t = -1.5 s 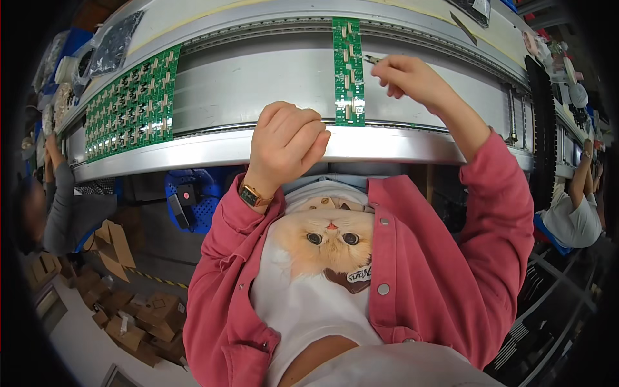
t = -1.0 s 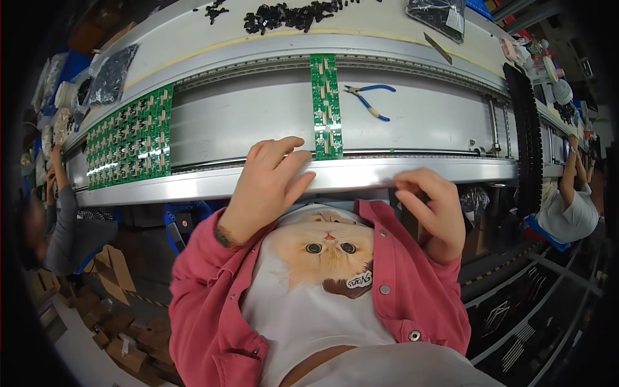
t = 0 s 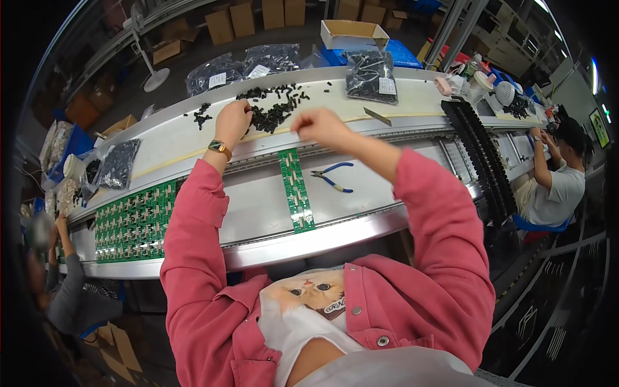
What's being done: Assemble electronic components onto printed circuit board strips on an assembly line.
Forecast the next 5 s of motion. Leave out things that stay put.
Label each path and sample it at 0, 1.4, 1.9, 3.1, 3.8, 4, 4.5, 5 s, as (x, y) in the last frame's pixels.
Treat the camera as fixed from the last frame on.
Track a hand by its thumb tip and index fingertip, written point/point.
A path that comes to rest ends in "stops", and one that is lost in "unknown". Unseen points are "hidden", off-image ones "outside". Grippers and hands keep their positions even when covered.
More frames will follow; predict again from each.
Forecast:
small black capacitor: hidden hidden hidden hidden (309, 195) (315, 203) (312, 210) (312, 208)
left hand: (246, 114)/(246, 111) (288, 224)/(291, 213) (291, 225)/(296, 215) (297, 225)/(298, 220) (253, 130)/(254, 126) (261, 125)/(260, 124) (258, 125)/(256, 125) (254, 123)/(257, 120)
right hand: (302, 137)/(292, 133) (324, 216)/(317, 213) (324, 219)/(317, 216) (291, 112)/(286, 112) (320, 200)/(311, 197) (324, 204)/(316, 201) (319, 207)/(313, 206) (321, 194)/(312, 194)

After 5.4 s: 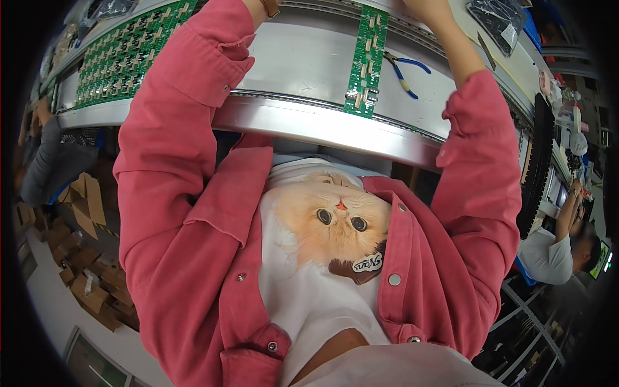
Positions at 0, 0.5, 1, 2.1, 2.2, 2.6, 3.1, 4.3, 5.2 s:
small black capacitor: hidden hidden (363, 84) hidden hidden hidden hidden (349, 103) (349, 103)
small black capacitor: hidden hidden (406, 83) (397, 97) (397, 97) (397, 97) (396, 96) (378, 71) (376, 71)
left hand: outside outside (350, 89)/(366, 84) (342, 106)/(347, 103) (342, 105)/(347, 102) (343, 104)/(345, 104) (338, 100)/(345, 97) outside (348, 47)/(354, 45)
right hand: outside outside (411, 91)/(406, 85) (399, 104)/(396, 86) unknown

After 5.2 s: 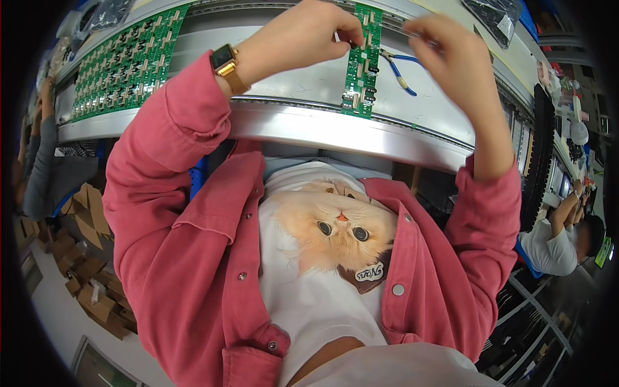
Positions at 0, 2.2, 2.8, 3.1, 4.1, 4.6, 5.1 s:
small black capacitor: (353, 45) (352, 66) stops
small black capacitor: hidden (379, 50) (375, 64) stops
left hand: (344, 47)/(351, 44) outside outside outside (345, 74)/(348, 70) (346, 74)/(349, 69) outside
right hand: (418, 43)/(409, 32) (386, 58)/(380, 49) (384, 62)/(377, 59) (384, 60)/(378, 57) outside outside outside

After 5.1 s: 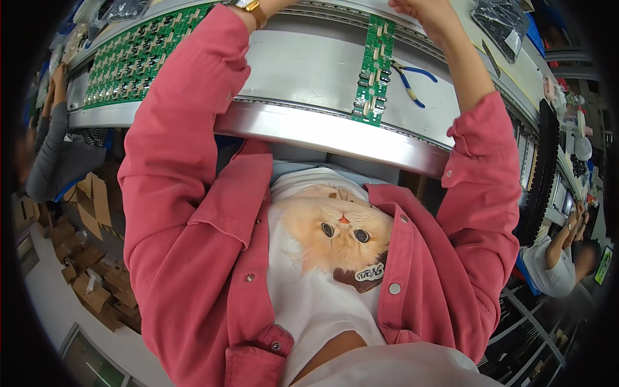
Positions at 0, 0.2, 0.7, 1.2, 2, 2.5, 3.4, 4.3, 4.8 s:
small black capacitor: hidden (397, 26) (397, 51) (397, 50) (389, 55) stops
small black capacitor: hidden hidden hidden hidden (363, 23) (365, 25) (370, 40) (372, 52) (369, 50)
left hand: outside outside outside outside (359, 29)/(364, 26) (356, 27)/(361, 27) (363, 41)/(365, 42) (367, 50)/(368, 47) outside
right hand: outside (400, 28)/(391, 21) (399, 57)/(390, 48) (399, 57)/(391, 47) (398, 57)/(390, 53) (400, 45)/(394, 40) outside (403, 3)/(399, 0) (400, 35)/(390, 27)

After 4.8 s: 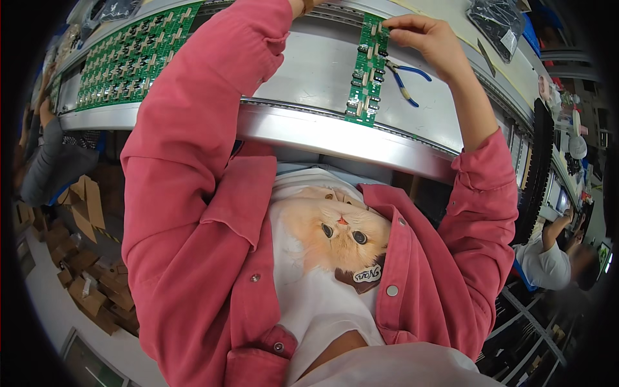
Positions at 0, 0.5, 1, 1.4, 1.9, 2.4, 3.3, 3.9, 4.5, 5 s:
small black capacitor: (389, 29) (386, 47) stops
small black capacitor: hidden hidden hidden hidden hidden hidden hidden (418, 1) (396, 35) (388, 31)
left hand: outside outside outside outside outside (353, 48)/(363, 48) (357, 52)/(362, 52) (355, 53)/(358, 51) outside outside
right hand: (394, 34)/(385, 26) (393, 49)/(382, 39) (394, 50)/(385, 44) (394, 48)/(385, 42) outside outside outside (397, 5)/(394, 1) (397, 40)/(389, 32) (395, 36)/(387, 29)

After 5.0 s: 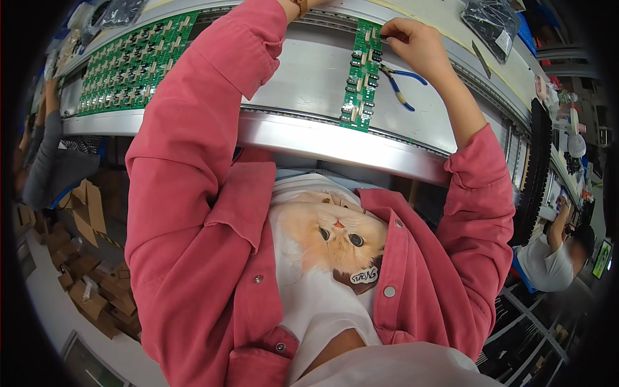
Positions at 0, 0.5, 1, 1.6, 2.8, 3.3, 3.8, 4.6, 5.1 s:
small black capacitor: hidden hidden (365, 3) (366, 30) (364, 33) stops
small black capacitor: hidden hidden hidden hidden (394, 17) (394, 19) (390, 24) (382, 30) (380, 32)
left hand: outside outside (356, 9)/(362, 6) (358, 33)/(362, 33) (364, 34)/(355, 36) (366, 34)/(357, 37) outside outside outside
right hand: (391, 41)/(383, 34) (389, 39)/(381, 34) (389, 16)/(383, 12) outside (395, 23)/(386, 17) (396, 24)/(385, 18) (392, 28)/(383, 18) (389, 31)/(380, 23) (388, 32)/(379, 27)

